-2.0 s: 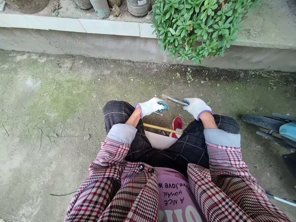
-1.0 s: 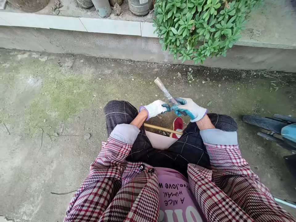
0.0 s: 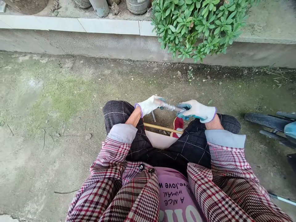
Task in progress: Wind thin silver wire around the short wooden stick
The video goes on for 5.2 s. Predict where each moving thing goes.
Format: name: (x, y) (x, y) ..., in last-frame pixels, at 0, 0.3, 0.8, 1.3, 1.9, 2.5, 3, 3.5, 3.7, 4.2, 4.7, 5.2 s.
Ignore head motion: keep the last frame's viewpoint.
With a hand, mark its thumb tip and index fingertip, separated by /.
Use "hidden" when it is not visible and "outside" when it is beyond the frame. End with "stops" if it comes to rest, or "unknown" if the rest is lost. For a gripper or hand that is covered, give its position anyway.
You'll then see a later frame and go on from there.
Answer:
flat wooden stick wrapped with wire: (170, 107) (177, 85) (170, 113) (184, 81) (174, 105) (176, 89) (172, 103) (170, 105) (184, 81) (171, 108) (168, 100) (174, 95)
short round wooden stick: (154, 115) (154, 115) (154, 113) (155, 114) (157, 115) (158, 115) (158, 116) (159, 112) (161, 114) (156, 120) (157, 114) (155, 122)
left hand: (164, 105)/(166, 106) (168, 112)/(171, 114) (160, 104)/(160, 106) (166, 109)/(167, 110) (161, 102)/(162, 104) (166, 108)/(168, 108) (162, 106)/(164, 107) (165, 104)/(165, 104) (168, 109)/(169, 110) (163, 106)/(164, 107) (164, 105)/(165, 107) (167, 111)/(168, 113)
right hand: (177, 116)/(176, 112) (177, 99)/(179, 95) (181, 117)/(181, 116) (181, 98)/(182, 93) (182, 111)/(182, 109) (178, 105)/(179, 100) (181, 110)/(180, 108) (179, 115)/(178, 111) (181, 100)/(182, 95) (181, 113)/(181, 112) (175, 113)/(175, 108) (180, 104)/(180, 99)

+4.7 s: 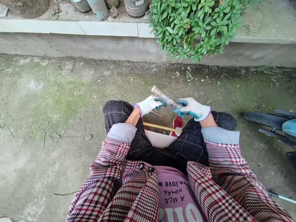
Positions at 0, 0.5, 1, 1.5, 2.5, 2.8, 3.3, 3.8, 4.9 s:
flat wooden stick wrapped with wire: (166, 99) (173, 95) (167, 112) (178, 83) (168, 104) (175, 84) (170, 112) (168, 101) (168, 101)
short round wooden stick: (156, 113) (155, 121) (150, 114) hidden hidden (165, 120) (164, 117) (163, 115) (160, 112)
thin silver wire: hidden hidden (165, 106) (172, 96) (172, 97) (171, 97) hidden hidden hidden
left hand: (163, 105)/(164, 107) (166, 111)/(168, 112) (159, 102)/(161, 103) (167, 109)/(168, 110) (161, 102)/(163, 102) (167, 108)/(171, 109) (160, 108)/(160, 110) (164, 106)/(165, 107) (165, 107)/(166, 109)
right hand: (174, 112)/(174, 108) (179, 103)/(179, 99) (179, 117)/(179, 116) (178, 100)/(180, 95) (176, 115)/(176, 111) (176, 100)/(178, 96) (180, 116)/(179, 115) (175, 112)/(174, 108) (176, 112)/(175, 108)

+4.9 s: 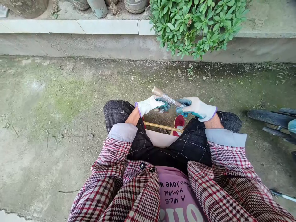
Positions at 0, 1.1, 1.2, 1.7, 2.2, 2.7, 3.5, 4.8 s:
flat wooden stick wrapped with wire: (169, 100) (195, 73) (199, 76) (243, 63) (181, 86) (177, 83) (175, 104) (168, 116)
short round wooden stick: (160, 111) (156, 105) (157, 103) (152, 92) hidden hidden (162, 119) hidden
thin silver wire: hidden (175, 88) (176, 88) (193, 77) hidden hidden hidden hidden
left hand: (166, 106)/(166, 108) (158, 83)/(160, 89) (153, 81)/(157, 88) (135, 77)/(149, 78) (166, 95)/(167, 89) (173, 99)/(175, 93) (165, 105)/(165, 108) (163, 107)/(162, 108)
right hand: (176, 111)/(175, 107) (187, 100)/(187, 92) (189, 103)/(189, 95) (221, 87)/(220, 83) (182, 103)/(186, 97) (177, 103)/(179, 97) (185, 110)/(183, 107) (182, 120)/(182, 118)

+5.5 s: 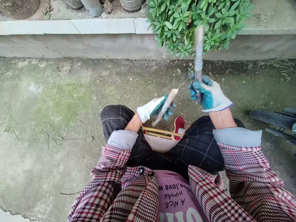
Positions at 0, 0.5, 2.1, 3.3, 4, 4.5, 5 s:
flat wooden stick wrapped with wire: (198, 62) (222, 52) hidden (170, 87) (176, 114) (171, 91) hidden
short round wooden stick: (165, 107) (151, 80) hidden hidden (155, 117) hidden hidden
thin silver wire: (184, 82) (181, 70) hidden hidden (171, 109) (170, 111) (168, 114)
left hand: (172, 97)/(174, 110) (154, 81)/(158, 86) (170, 107)/(176, 99) (173, 100)/(176, 87) (164, 105)/(165, 107) (171, 110)/(172, 111) (164, 110)/(163, 111)
right hand: (190, 84)/(193, 79) (202, 84)/(206, 75) unknown

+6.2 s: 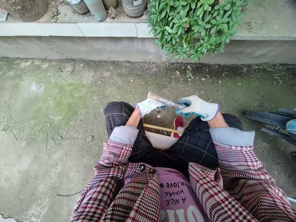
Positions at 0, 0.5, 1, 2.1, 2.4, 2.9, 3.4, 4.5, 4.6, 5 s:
flat wooden stick wrapped with wire: (166, 102) (172, 107) (168, 102) (198, 61) (203, 59) (222, 56) (214, 60) (271, 62) (274, 67) (277, 75)
short round wooden stick: (159, 113) (163, 114) (168, 115) (159, 90) (152, 88) (166, 103) (150, 89) (141, 96) stops
thin silver wire: hidden hidden hidden (176, 83) (174, 79) (193, 85) (177, 81) (195, 78) (201, 80) (204, 82)
left hand: (166, 105)/(166, 106) (163, 111)/(164, 114) (165, 104)/(168, 107) (163, 89)/(164, 90) (152, 81)/(158, 84) (163, 108)/(162, 104) (152, 87)/(151, 91) unknown
right hand: (176, 111)/(175, 107) (180, 112)/(180, 111) (178, 113)/(176, 109) (189, 93)/(184, 84) (192, 91)/(188, 81) (205, 85)/(208, 77) (201, 87)/(202, 79) (247, 76)/(254, 72) (258, 74)/(261, 72) (264, 81)/(268, 74)

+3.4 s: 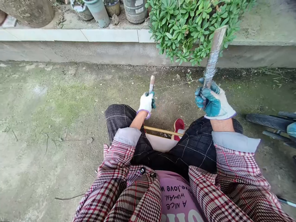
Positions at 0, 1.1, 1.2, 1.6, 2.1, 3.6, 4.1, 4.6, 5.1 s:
flat wooden stick wrapped with wire: (212, 64) (267, 67) (271, 72) (274, 79) (277, 90) (168, 118) (174, 94) (173, 111) (170, 99)
short round wooden stick: (151, 91) (142, 99) (141, 100) (141, 101) (148, 106) hidden (168, 118) (166, 118) (165, 121)
thin silver wire: (177, 84) (195, 81) (200, 83) (204, 86) (216, 91) hidden hidden hidden hidden
right hand: (200, 90)/(201, 83) (245, 80)/(252, 76) (256, 78)/(258, 76) (262, 84)/(266, 78) (277, 87)/(275, 83) (182, 123)/(178, 120) (180, 104)/(180, 101) (184, 116)/(184, 117) (178, 112)/(178, 110)

